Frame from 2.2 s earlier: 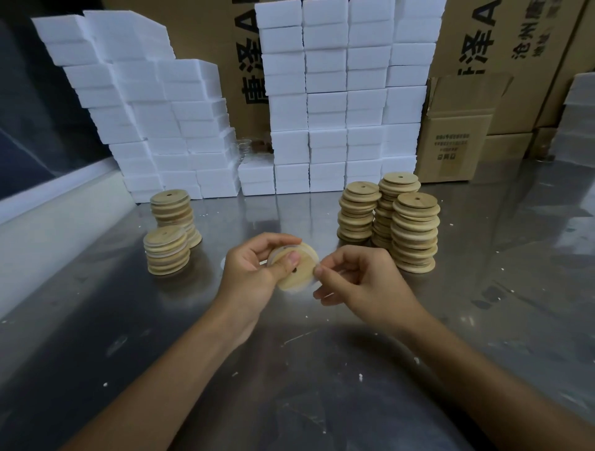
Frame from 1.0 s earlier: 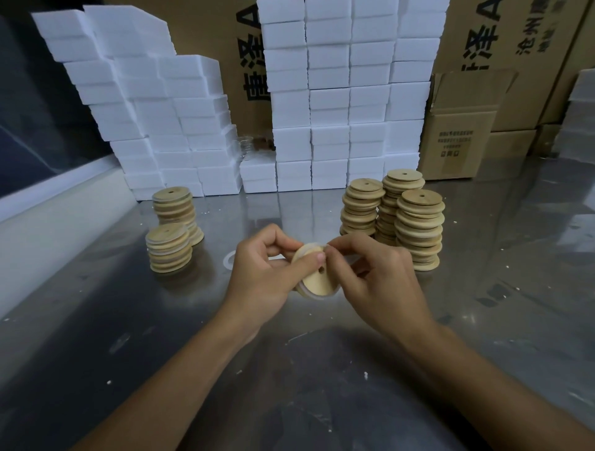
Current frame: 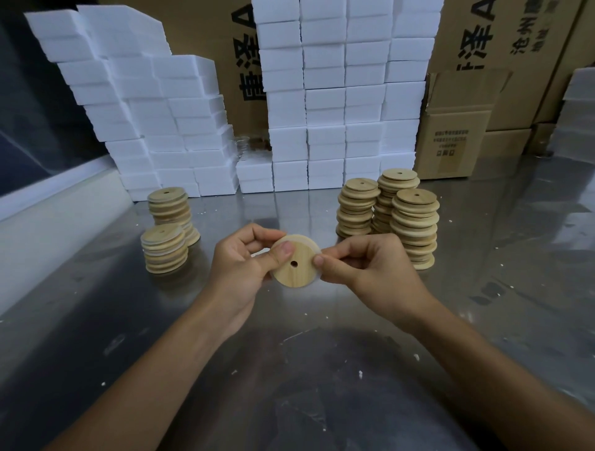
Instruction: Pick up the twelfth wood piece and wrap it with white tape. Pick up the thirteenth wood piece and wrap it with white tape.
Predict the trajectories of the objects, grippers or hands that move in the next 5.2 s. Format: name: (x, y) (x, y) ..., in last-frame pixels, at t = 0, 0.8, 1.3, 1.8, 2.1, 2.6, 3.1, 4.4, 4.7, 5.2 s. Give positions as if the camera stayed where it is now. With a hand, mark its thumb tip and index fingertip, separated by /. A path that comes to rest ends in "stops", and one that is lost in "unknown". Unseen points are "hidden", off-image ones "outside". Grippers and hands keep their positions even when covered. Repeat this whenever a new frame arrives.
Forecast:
round wooden lid with white ring: (296, 261) (290, 253) (307, 256) (305, 252) (304, 252) (164, 220) (157, 229) stops
round wooden lid: (416, 199) (416, 199) (416, 199) (416, 199) (416, 199) (416, 199) (416, 199) (416, 199) (410, 187) (367, 262)
left hand: (292, 248)/(285, 239) (280, 239)/(277, 231) (305, 258)/(298, 235) (287, 247)/(284, 248) (283, 255)/(286, 258) (153, 229)/(155, 226) (140, 230)/(142, 233) (266, 271)/(263, 265) (264, 270)/(261, 270) (268, 274)/(261, 279)
right hand: (317, 259)/(318, 262) (302, 278)/(304, 284) (326, 247)/(326, 256) (325, 252)/(324, 259) (328, 249)/(325, 249) (329, 249)/(327, 252) (331, 250)/(329, 254) (405, 213)/(425, 203) (418, 208)/(423, 204) (412, 216)/(420, 209)

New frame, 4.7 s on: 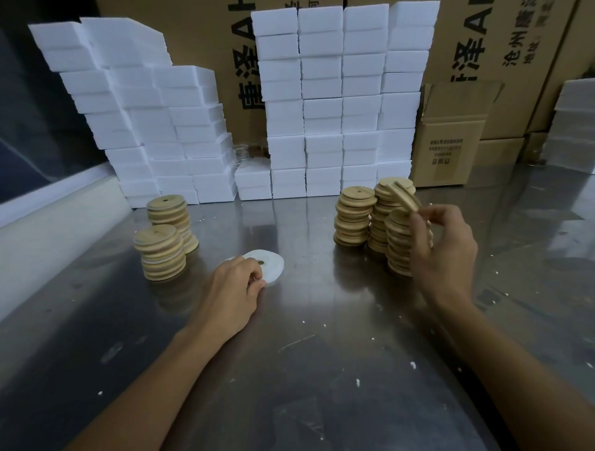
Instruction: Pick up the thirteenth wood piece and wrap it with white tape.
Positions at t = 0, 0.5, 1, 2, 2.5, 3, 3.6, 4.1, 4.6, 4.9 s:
round wooden lid: (405, 196) (364, 270) (364, 270) (344, 278) (332, 264) (327, 264) (320, 276) (317, 279) (308, 276) (303, 274)
white translucent ring: hidden hidden hidden (270, 263) (297, 243) (311, 264) (316, 274) (314, 275) (308, 274) (303, 273)
left hand: (262, 277)/(259, 277) (266, 281)/(259, 286) (261, 275)/(259, 273) (276, 249)/(276, 245) (279, 241)/(289, 249) (298, 257)/(306, 262) (304, 261)/(301, 261) (307, 268)/(307, 260) (297, 264)/(297, 255) (293, 260)/(293, 255)
right hand: (414, 216)/(418, 212) (408, 224)/(416, 217) (362, 247)/(364, 240) (324, 290)/(343, 255) (311, 281)/(331, 241) (308, 282)/(312, 257) (327, 251)/(319, 252) (321, 256)/(319, 252) (324, 261)/(323, 265) (324, 264)/(324, 269)

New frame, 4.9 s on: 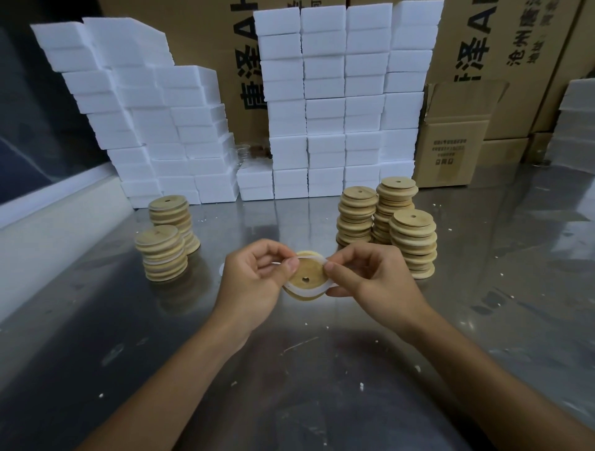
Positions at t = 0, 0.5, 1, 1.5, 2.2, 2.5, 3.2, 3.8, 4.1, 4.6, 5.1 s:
left hand: (295, 261)/(296, 257) (295, 260)/(295, 258) (290, 256)/(289, 251) (298, 267)/(295, 253) (290, 252)/(293, 240) (301, 269)/(306, 257) (305, 264)/(302, 252) (300, 272)/(305, 262) (299, 270)/(302, 258) (294, 261)/(288, 252) (309, 272)/(306, 262)
right hand: (327, 266)/(326, 271) (326, 268)/(325, 274) (321, 275)/(325, 281) (324, 283)/(325, 283) (316, 286)/(318, 288) (326, 295)/(329, 296) (326, 262)/(328, 265) (322, 271)/(324, 277) (323, 276)/(326, 279) (322, 266)/(325, 272) (319, 269)/(325, 268)

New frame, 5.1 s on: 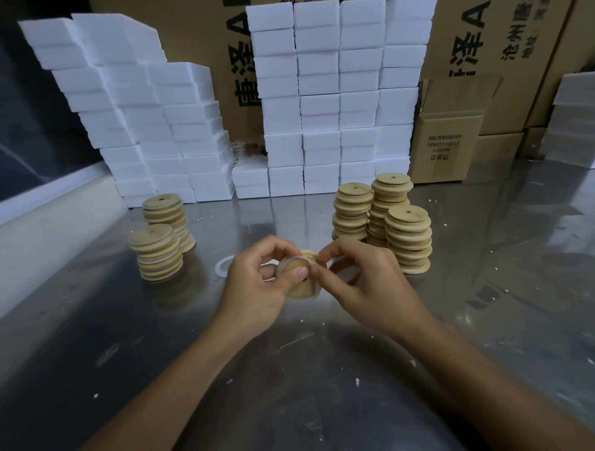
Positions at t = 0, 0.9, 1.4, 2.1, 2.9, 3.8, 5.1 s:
round wooden lid: (300, 275) (298, 279) (303, 281) (300, 284) (310, 277) (303, 274) (314, 268)
white translucent ring: (299, 275) (298, 280) (302, 278) (300, 282) (309, 274) (304, 270) (312, 266)
left hand: (304, 268)/(301, 259) (297, 269)/(297, 255) (307, 273)/(301, 260) (309, 278)/(313, 266) (309, 271)/(303, 257) (294, 254)/(291, 255) (292, 261)/(289, 261)
right hand: (314, 265)/(319, 265) (319, 273)/(321, 277) (318, 268)/(316, 268) (320, 275)/(319, 278) (323, 260)/(321, 264) (317, 272)/(318, 255) (323, 252)/(322, 243)

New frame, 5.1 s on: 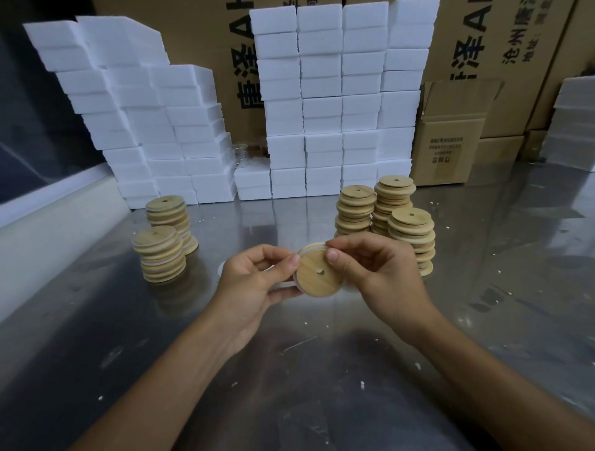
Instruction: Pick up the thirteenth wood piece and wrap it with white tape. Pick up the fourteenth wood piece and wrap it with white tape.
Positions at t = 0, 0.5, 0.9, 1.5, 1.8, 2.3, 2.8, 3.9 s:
round wooden lid: (319, 271) (311, 256) (308, 250) (309, 249) (308, 251) (190, 230) (151, 232) (156, 228)
white translucent ring: (317, 269) (311, 256) (307, 250) (310, 251) (308, 253) (191, 234) hidden hidden
left hand: (297, 263)/(293, 263) (305, 258)/(295, 236) (300, 252)/(292, 235) (290, 253)/(284, 251) (323, 281)/(296, 231) (213, 234)/(179, 226) (172, 227)/(141, 227) (263, 281)/(261, 266)
right hand: (328, 255)/(327, 246) (324, 255)/(325, 235) (313, 268)/(323, 232) (321, 262)/(324, 229) (321, 262)/(323, 233) (341, 249)/(334, 247) (343, 243)/(337, 245) (388, 235)/(408, 219)

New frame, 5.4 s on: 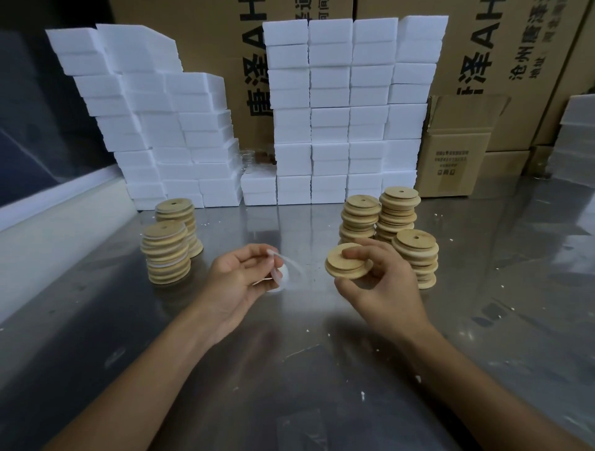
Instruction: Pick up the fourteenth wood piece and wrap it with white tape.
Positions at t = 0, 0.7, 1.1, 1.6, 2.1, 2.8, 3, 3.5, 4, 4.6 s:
round wooden lid: (349, 260) (313, 282) (318, 284) (323, 285) (312, 282) (309, 275) (310, 274) (302, 294) (300, 285) (302, 277)
white translucent ring: (286, 263) (309, 286) (316, 279) (320, 277) (312, 279) (309, 274) (310, 271) (301, 292) (300, 286) (302, 277)
left hand: (274, 263)/(277, 255) (299, 271)/(299, 270) (305, 262)/(311, 257) (314, 269)/(317, 264) (301, 268)/(301, 256) (295, 264)/(297, 254) (296, 264)/(296, 251) (315, 283)/(321, 269) (311, 275)/(314, 261) (304, 261)/(305, 249)
right hand: (334, 279)/(340, 255) (317, 276)/(311, 275) (328, 267)/(328, 264) (333, 264)/(333, 256) (328, 268)/(326, 271) (327, 280)/(329, 286) (329, 277)/(327, 283) (322, 292)/(323, 292) (322, 297)/(322, 301) (324, 285)/(324, 289)

